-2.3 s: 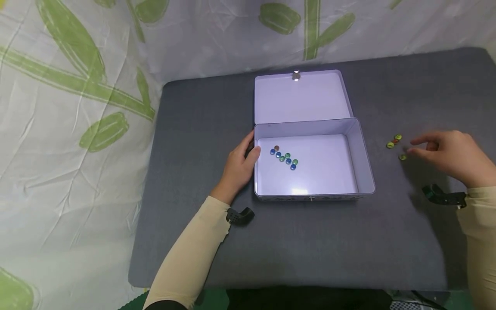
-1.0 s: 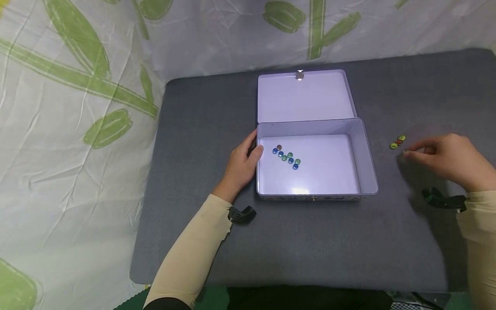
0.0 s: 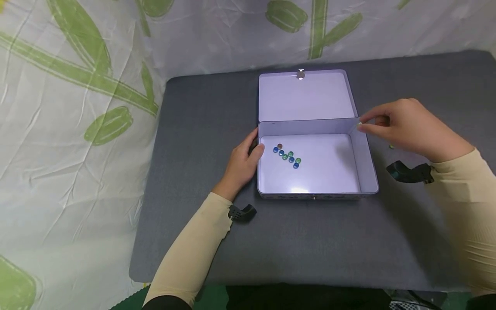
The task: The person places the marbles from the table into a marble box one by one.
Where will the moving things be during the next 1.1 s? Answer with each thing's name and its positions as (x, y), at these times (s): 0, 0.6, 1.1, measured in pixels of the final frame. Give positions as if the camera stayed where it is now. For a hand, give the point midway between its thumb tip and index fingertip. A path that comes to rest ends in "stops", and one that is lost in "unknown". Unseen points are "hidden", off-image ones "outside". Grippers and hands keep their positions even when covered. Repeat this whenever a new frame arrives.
yellow-green glass marble: (360, 125) (307, 135) (288, 141)
right hand: (354, 128) (303, 140) (285, 144)

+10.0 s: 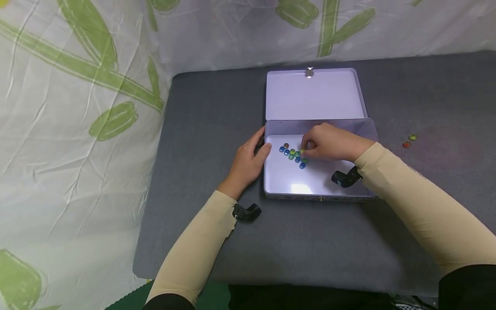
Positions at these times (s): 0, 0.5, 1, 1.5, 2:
yellow-green glass marble: (302, 152) (302, 153) (302, 153) (320, 161) (320, 161)
right hand: (298, 154) (296, 156) (297, 155) (297, 151) (309, 141)

